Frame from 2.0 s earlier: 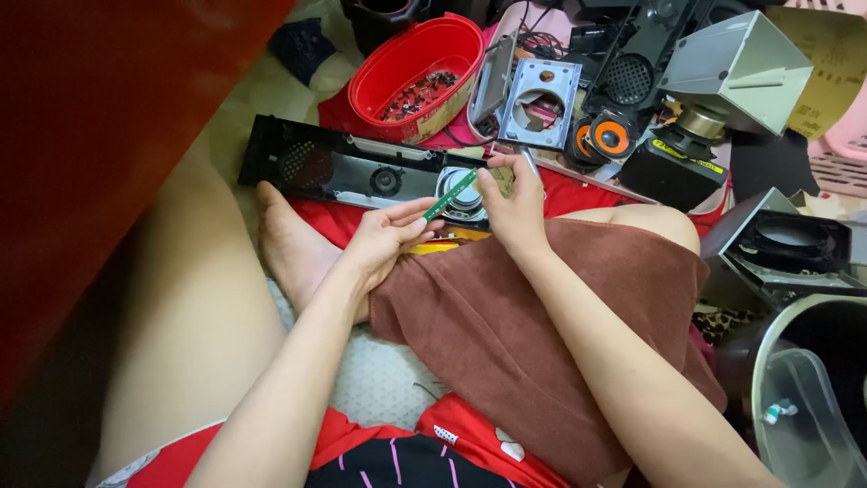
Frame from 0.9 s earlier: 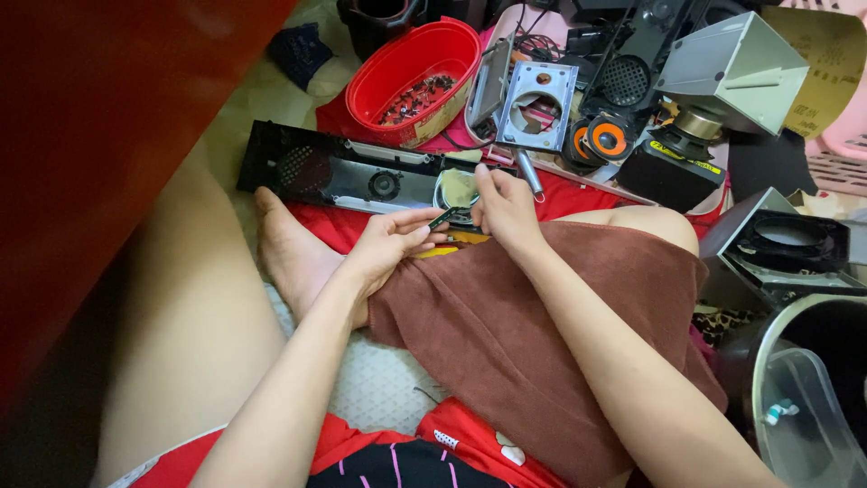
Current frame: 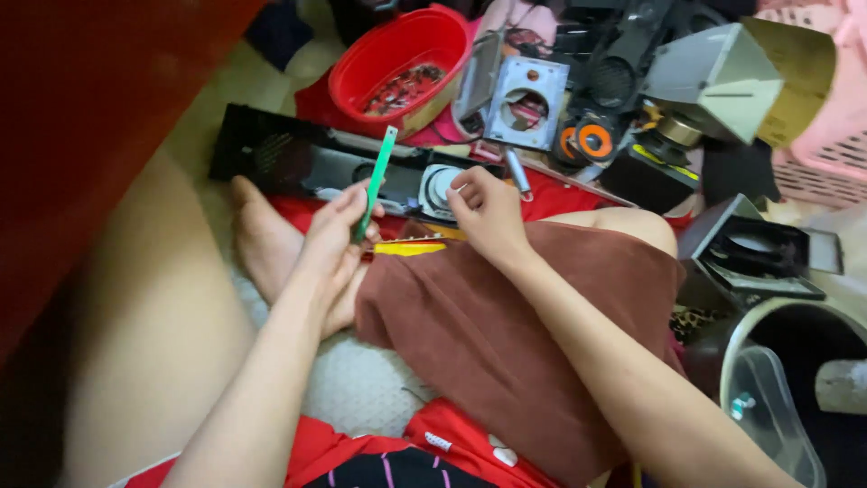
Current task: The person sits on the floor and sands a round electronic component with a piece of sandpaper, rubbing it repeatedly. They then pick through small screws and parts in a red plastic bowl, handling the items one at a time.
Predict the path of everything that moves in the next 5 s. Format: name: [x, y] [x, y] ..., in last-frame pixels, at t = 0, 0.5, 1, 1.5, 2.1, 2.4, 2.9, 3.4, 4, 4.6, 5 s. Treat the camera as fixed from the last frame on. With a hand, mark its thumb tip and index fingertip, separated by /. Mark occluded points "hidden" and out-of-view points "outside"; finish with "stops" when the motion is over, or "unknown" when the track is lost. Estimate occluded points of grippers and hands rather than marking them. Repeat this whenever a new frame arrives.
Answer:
narrow green and tan circuit board strip: [375, 183] [300, 174] [322, 172] [341, 200] [333, 192] stops
small piece of sandpaper: hidden hidden [379, 180] [387, 207] [385, 219] [389, 213] [390, 207] [380, 217] [382, 209] [382, 213] [372, 220]
left hand: [362, 193]/[371, 181] [290, 189]/[295, 176] [324, 190]/[322, 171] [354, 204]/[340, 186] [345, 193]/[335, 181] [342, 193]/[337, 181] stops
right hand: [454, 195]/[455, 189] [354, 185]/[365, 179] [386, 170]/[385, 170] [384, 206]/[389, 203] [373, 214]/[382, 209] [382, 206]/[388, 200] [386, 202]/[394, 195] [373, 212]/[381, 206] [376, 203]/[384, 198] [374, 209]/[382, 201] [365, 217]/[375, 208]

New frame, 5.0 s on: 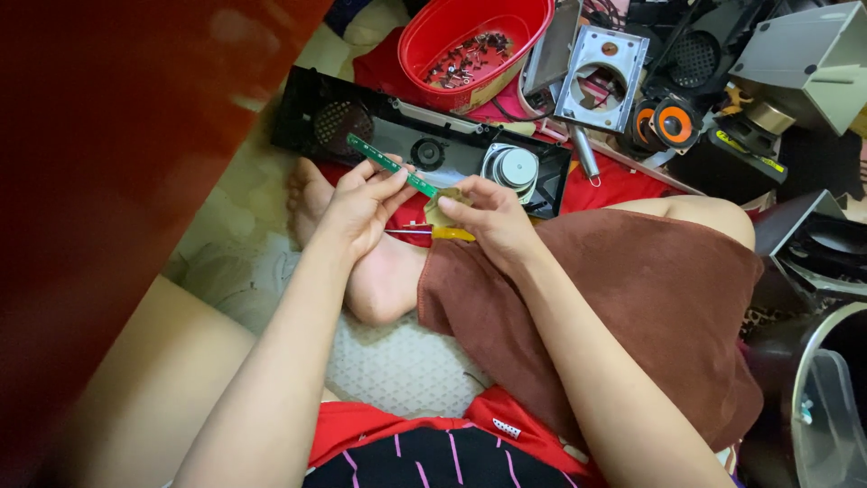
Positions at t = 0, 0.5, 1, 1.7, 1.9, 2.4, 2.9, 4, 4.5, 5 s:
narrow green and tan circuit board strip: [393, 167] [394, 159] [427, 180] [439, 196] [436, 191] [439, 205] [428, 199] [426, 231] stops
small piece of sandpaper: [444, 206] [446, 206] [442, 214] [458, 194] [454, 199] [456, 201] [469, 186] [451, 198] [471, 187] [472, 189]
left hand: [404, 170]/[397, 158] [410, 170]/[406, 150] [430, 187]/[440, 175] [438, 199]/[444, 193] [435, 192]/[440, 189] [438, 205]/[443, 204] [437, 198]/[437, 200] [457, 223]/[449, 222] [454, 230]/[448, 229] [456, 233]/[447, 231]
right hand: [438, 202]/[447, 193] [439, 201]/[451, 192] [429, 213]/[439, 202] [448, 190]/[455, 186] [449, 195]/[456, 189] [446, 201]/[456, 195] [472, 177]/[474, 172] [443, 197]/[455, 193] [469, 181]/[478, 179] [471, 182]/[480, 182]

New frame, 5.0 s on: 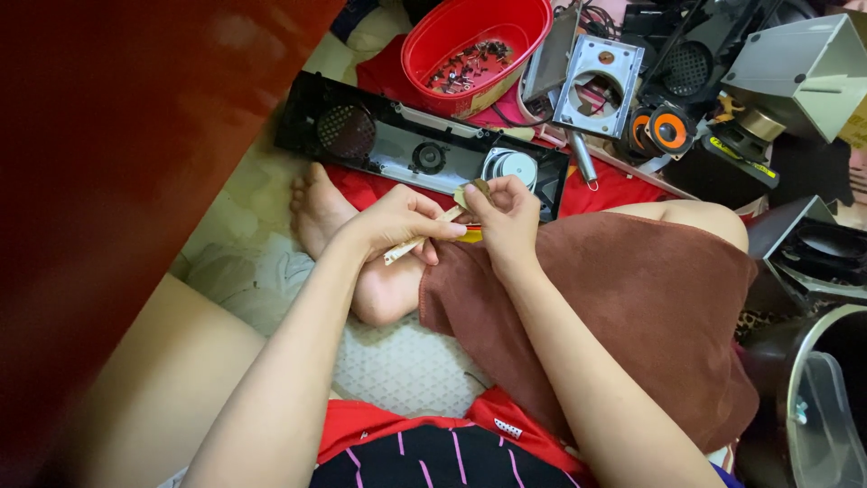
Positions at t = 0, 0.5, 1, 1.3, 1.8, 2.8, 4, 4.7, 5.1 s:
narrow green and tan circuit board strip: [431, 230] [411, 188] [419, 175] [423, 178] [423, 184] [414, 162] stops
narrow green and tan circuit board strip: hidden [429, 229] [429, 229] [429, 229] [429, 229] [429, 229] [467, 217] [511, 179] [504, 184]
small piece of sandpaper: [471, 194] [468, 190] [440, 212] [452, 206] [446, 214] [486, 183] [475, 197] [540, 161] [513, 171]
left hand: [456, 237]/[447, 235] [427, 164]/[431, 182] [436, 167]/[434, 180] [435, 169]/[437, 182] [436, 177]/[430, 192] [437, 212]/[396, 162] [425, 232]/[425, 218] [480, 206]/[471, 183] [467, 212]/[465, 197]
right hand: [471, 187]/[478, 187] [464, 184]/[472, 180] [432, 211]/[443, 205] [444, 199]/[454, 199] [441, 206]/[454, 203] [486, 190]/[501, 171] [466, 188]/[474, 186] [530, 160]/[544, 155] [500, 175]/[515, 165]

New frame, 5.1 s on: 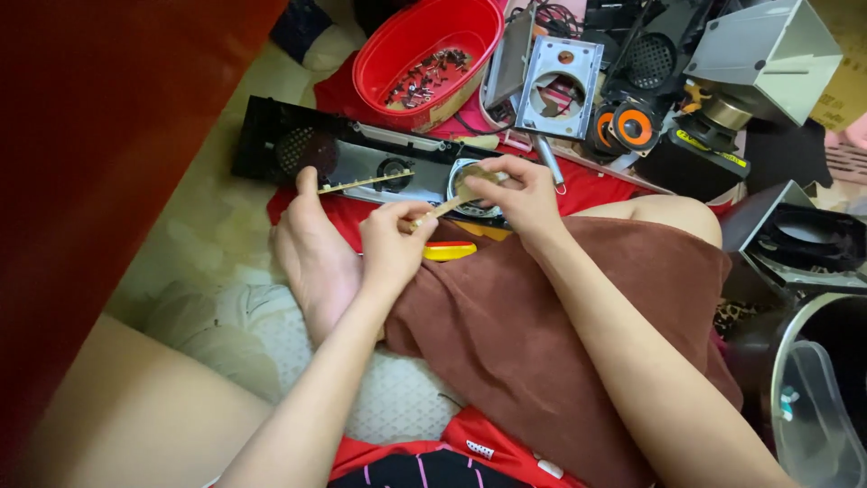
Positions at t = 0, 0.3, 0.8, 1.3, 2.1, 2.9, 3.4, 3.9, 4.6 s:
small piece of sandpaper: [475, 180] [486, 176] [488, 177] [503, 168] [492, 177] [492, 175] [507, 167] [497, 172] [504, 166]
right hand: [462, 185]/[478, 173] [477, 171]/[486, 163] [476, 174]/[484, 166] [501, 164]/[512, 157] [481, 174]/[489, 165] [483, 178]/[491, 163] [501, 161]/[509, 160] [489, 169]/[499, 167] [496, 163]/[505, 161]

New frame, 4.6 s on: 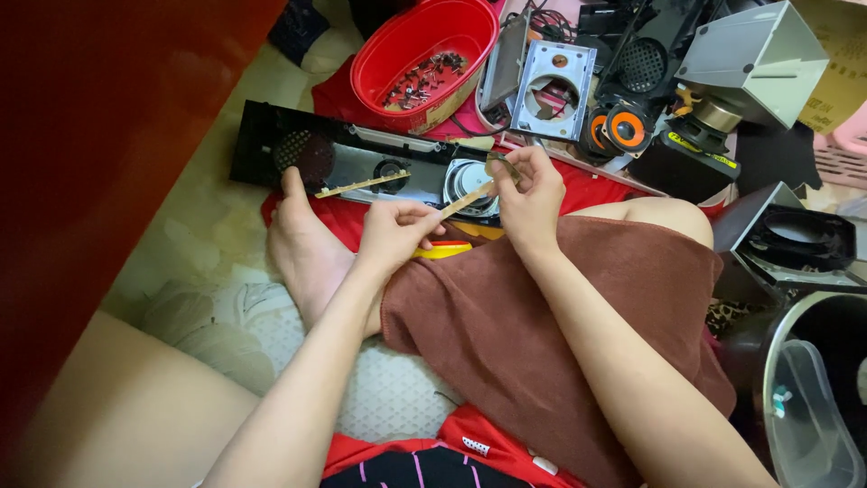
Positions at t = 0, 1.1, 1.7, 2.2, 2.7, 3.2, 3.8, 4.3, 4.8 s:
small piece of sandpaper: [501, 165] [490, 169] [503, 166] [492, 169] [489, 172] [493, 170] [479, 179] [501, 172] [475, 183]
right hand: [494, 163]/[502, 161] [478, 168]/[488, 159] [498, 162]/[502, 160] [488, 166]/[496, 160] [480, 170]/[488, 164] [486, 167]/[492, 164] [474, 177]/[481, 171] [497, 170]/[501, 164] [465, 177]/[478, 173]

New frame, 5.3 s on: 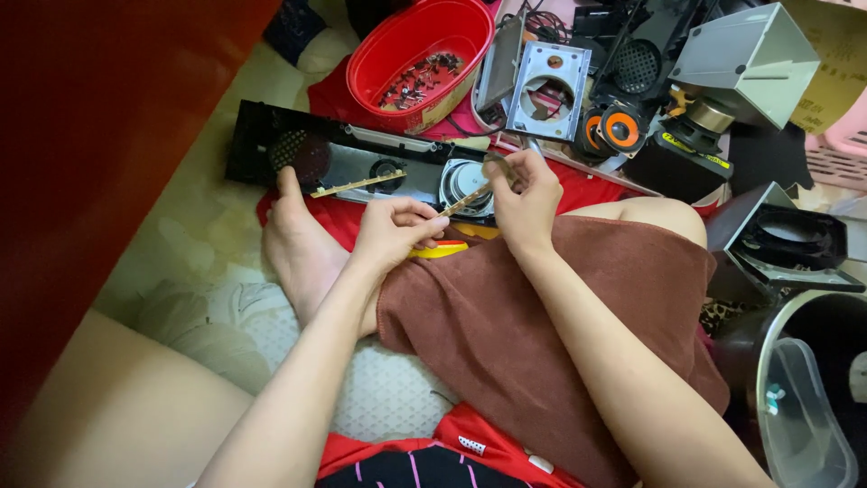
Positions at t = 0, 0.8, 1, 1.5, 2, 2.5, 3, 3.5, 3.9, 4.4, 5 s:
narrow green and tan circuit board strip: [465, 201] [421, 190] [415, 193] [394, 201] [408, 225] [420, 221] [435, 219] [437, 219] [436, 218] [436, 217] [444, 218]
small piece of sandpaper: [497, 167] [470, 183] [472, 179] [473, 202] [458, 223] [454, 228] [442, 212] [455, 193] [455, 206] [458, 209] [464, 205]
left hand: [444, 224]/[437, 215] [405, 188]/[404, 193] [426, 192]/[425, 194] [386, 185]/[405, 199] [421, 216]/[426, 218] [423, 218]/[430, 216] [433, 238]/[437, 215] [431, 238]/[440, 215] [430, 236]/[437, 212] [431, 237]/[436, 213] [435, 227]/[435, 220]
right hand: [490, 166]/[496, 167] [462, 184]/[470, 176] [466, 181]/[472, 177] [463, 206]/[466, 199] [450, 230]/[457, 220] [447, 236]/[452, 223] [438, 225]/[462, 172] [457, 195]/[471, 173] [441, 218]/[460, 178] [443, 211]/[462, 178] [450, 205]/[464, 194]

